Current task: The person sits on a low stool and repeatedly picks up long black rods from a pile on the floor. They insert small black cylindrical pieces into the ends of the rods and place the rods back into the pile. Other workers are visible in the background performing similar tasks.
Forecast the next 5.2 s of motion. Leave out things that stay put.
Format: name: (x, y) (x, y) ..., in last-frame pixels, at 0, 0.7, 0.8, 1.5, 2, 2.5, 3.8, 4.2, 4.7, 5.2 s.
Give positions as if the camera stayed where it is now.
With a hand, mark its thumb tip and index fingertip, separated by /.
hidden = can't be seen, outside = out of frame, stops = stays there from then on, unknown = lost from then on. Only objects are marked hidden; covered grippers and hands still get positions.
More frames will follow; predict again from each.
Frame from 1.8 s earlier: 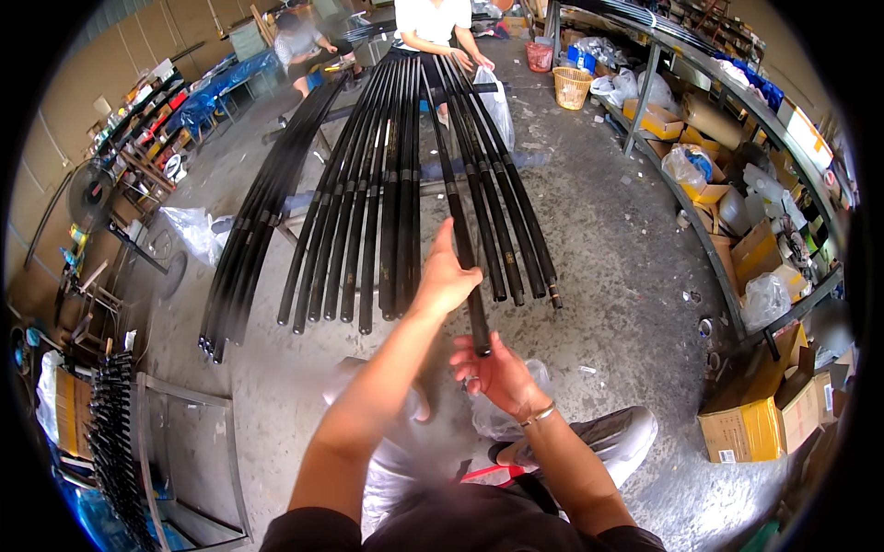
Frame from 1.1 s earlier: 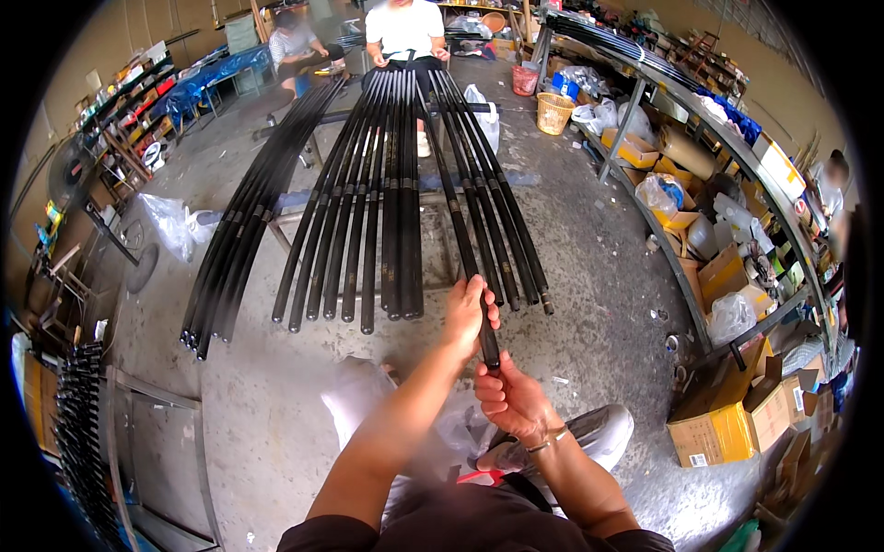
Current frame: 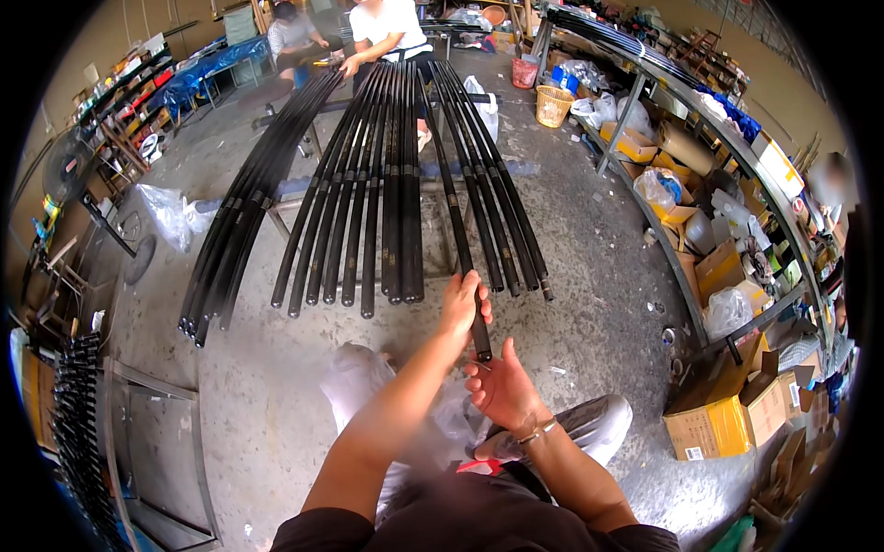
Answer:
small black end cap: (483, 356) (485, 359) (485, 357) (484, 355) (484, 351) (484, 354) (488, 381) (493, 376) (505, 385) (497, 387)
left hand: (476, 271)/(481, 281) (476, 274)/(481, 284) (477, 275)/(480, 285) (471, 299)/(483, 292) (474, 294)/(481, 292) (476, 294)/(481, 290) (489, 316)/(473, 296) (484, 293)/(472, 281) (462, 264)/(468, 265) (438, 277)/(451, 264)
right hand: (507, 344)/(477, 360) (501, 347)/(475, 363) (501, 348)/(476, 362) (498, 348)/(477, 360) (495, 348)/(478, 357) (502, 339)/(477, 352) (495, 363)/(481, 367) (498, 354)/(484, 358) (513, 358)/(503, 372) (501, 354)/(488, 362)

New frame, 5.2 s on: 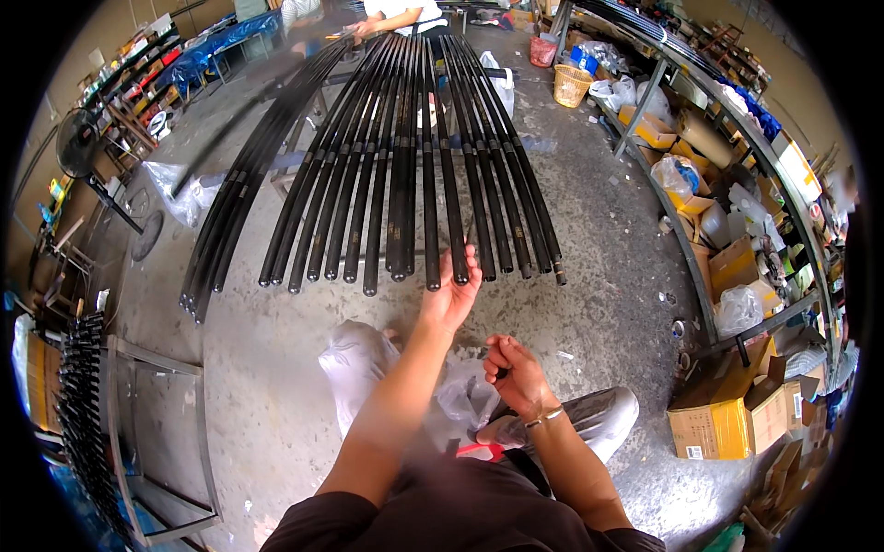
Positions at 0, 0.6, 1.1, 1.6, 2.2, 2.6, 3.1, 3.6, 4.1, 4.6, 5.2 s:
long black rod: (449, 174) (460, 178) (465, 181) (466, 183) (466, 184) stops
small black end cap: (461, 279) (482, 314) (495, 318) (494, 322) (491, 320) (493, 322) (494, 325) (495, 326) (494, 326) (493, 329) (497, 336)
small black end cap: (432, 286) (429, 315) stops
left hand: (444, 255)/(460, 241) (469, 283)/(490, 277) (490, 286)/(501, 290) stops
right hand: (507, 338)/(493, 346) (497, 309)/(468, 325) (503, 312)/(486, 332) (511, 311)/(481, 330) (513, 313)/(495, 326) (510, 312)/(493, 327) (515, 309)/(489, 325) (510, 310)/(488, 328) stops

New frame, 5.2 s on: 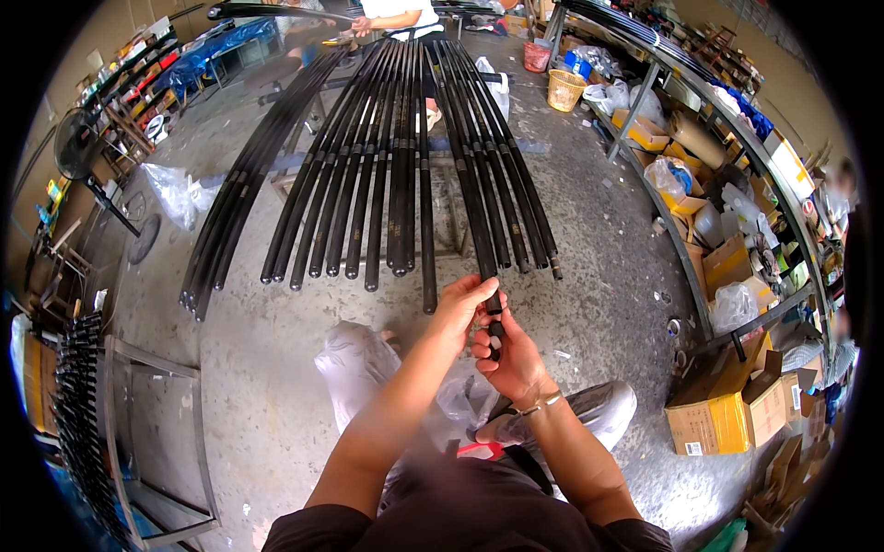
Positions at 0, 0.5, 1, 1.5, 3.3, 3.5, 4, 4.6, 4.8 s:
long black rod: (467, 186) (475, 180) (491, 169) (482, 169) stops
long black rod: (425, 181) (425, 181) (425, 181) (425, 181) (448, 178) (455, 179) (452, 186) stops
small black end cap: (496, 330) (504, 350) (508, 358) (518, 359) hidden hidden hidden hidden hidden
small black end cap: (430, 309) (430, 309) (430, 309) (430, 309) (463, 312) (475, 318) (479, 330) stops
left hand: (493, 280)/(496, 286) (506, 308)/(501, 308) (516, 300)/(509, 295) (508, 251)/(505, 258) (455, 266)/(469, 272) (467, 273)/(479, 282) (478, 287)/(484, 297) (482, 283)/(490, 296) (485, 284)/(492, 296)
right hand: (509, 308)/(487, 322) (515, 330)/(497, 338) (519, 336)/(507, 339) (524, 341)/(512, 341) (497, 306)/(465, 326) (493, 303)/(461, 322) (488, 317)/(469, 340) (506, 315)/(477, 332) (505, 314)/(477, 332)

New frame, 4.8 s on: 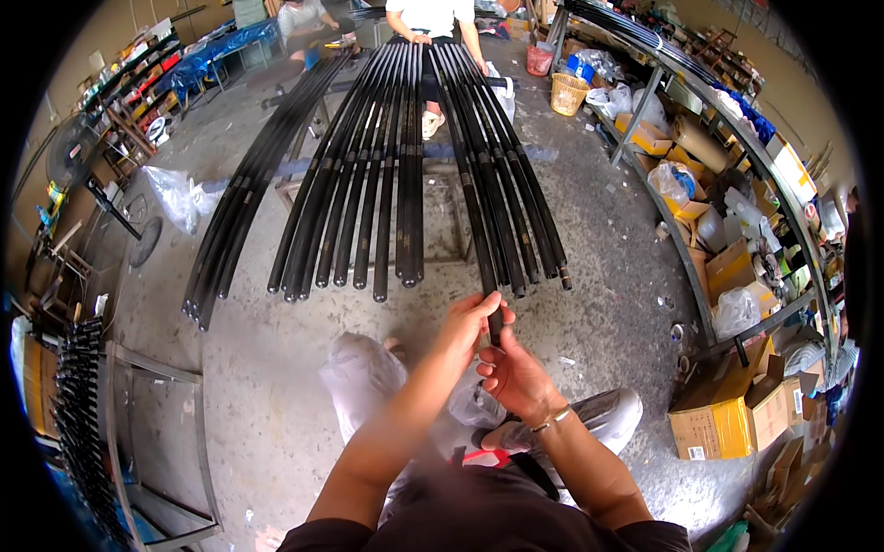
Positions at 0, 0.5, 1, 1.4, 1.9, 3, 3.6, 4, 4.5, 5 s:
long black rod: (468, 196) (471, 197) (476, 198) (474, 197) (474, 199) (472, 200) (477, 198) (488, 185) (476, 191) (471, 190)
small black end cap: (496, 341) (497, 341) (498, 343) (500, 342) (499, 344) (496, 346) (498, 372) (496, 379) hidden hidden
left hand: (496, 294)/(503, 306) (497, 295)/(503, 307) (497, 295)/(503, 305) (498, 295)/(504, 305) (498, 295)/(504, 307) (497, 298)/(501, 306) (501, 317)/(501, 317) (505, 320)/(503, 318) (495, 274)/(499, 280) (438, 268)/(449, 262)
right hand: (516, 324)/(488, 342) (517, 326)/(491, 339) (519, 328)/(488, 343) (516, 328)/(489, 346) (514, 331)/(490, 342) (513, 331)/(489, 344) (508, 348)/(486, 353) (511, 352)/(489, 359) (510, 357)/(493, 355) (517, 361)/(497, 364)

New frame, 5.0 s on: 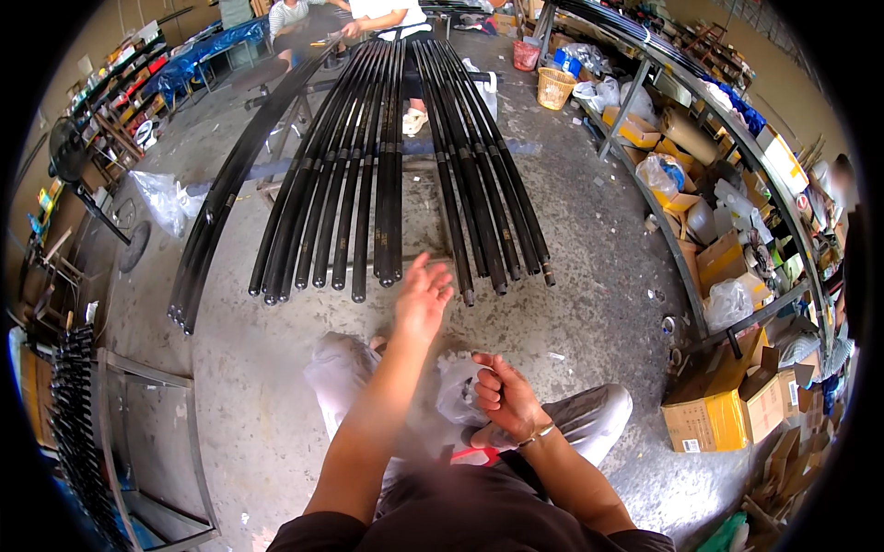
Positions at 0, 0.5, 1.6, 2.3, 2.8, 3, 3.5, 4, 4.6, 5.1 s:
long black rod: (398, 168) (422, 178) (433, 201) stops
small black end cap: hidden (440, 297) (473, 352) stops
left hand: (418, 266)/(429, 259) (423, 280)/(444, 269) (469, 304)/(476, 311) (473, 301)/(478, 310) stops
right hand: (499, 358)/(479, 362) (492, 358)/(473, 361) (486, 339)/(464, 360) (495, 334)/(467, 355) (491, 341)/(470, 353) stops

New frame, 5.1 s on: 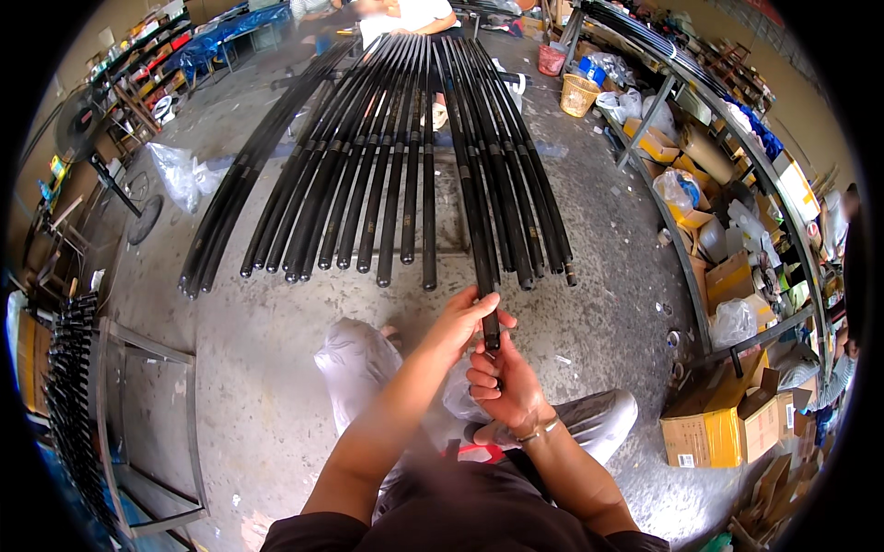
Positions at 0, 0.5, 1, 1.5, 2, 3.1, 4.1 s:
long black rod: (468, 192) (468, 190) (481, 178) (490, 176) (467, 177) (461, 177) hidden
long black rod: (428, 168) (428, 168) (428, 168) (428, 168) (428, 168) (428, 168) (460, 176)
small black end cap: (492, 345) (489, 348) (498, 374) (502, 375) (499, 387) hidden hidden
left hand: (494, 296)/(500, 297) (494, 296)/(498, 298) (502, 319)/(500, 315) (507, 309)/(505, 309) (481, 259)/(483, 268) (405, 283)/(424, 275) (468, 295)/(480, 299)
right hand: (509, 329)/(486, 350) (506, 333)/(482, 349) (507, 353)/(484, 359) (510, 355)/(494, 358) (501, 372)/(491, 368) (484, 387)/(482, 391) (493, 329)/(458, 348)

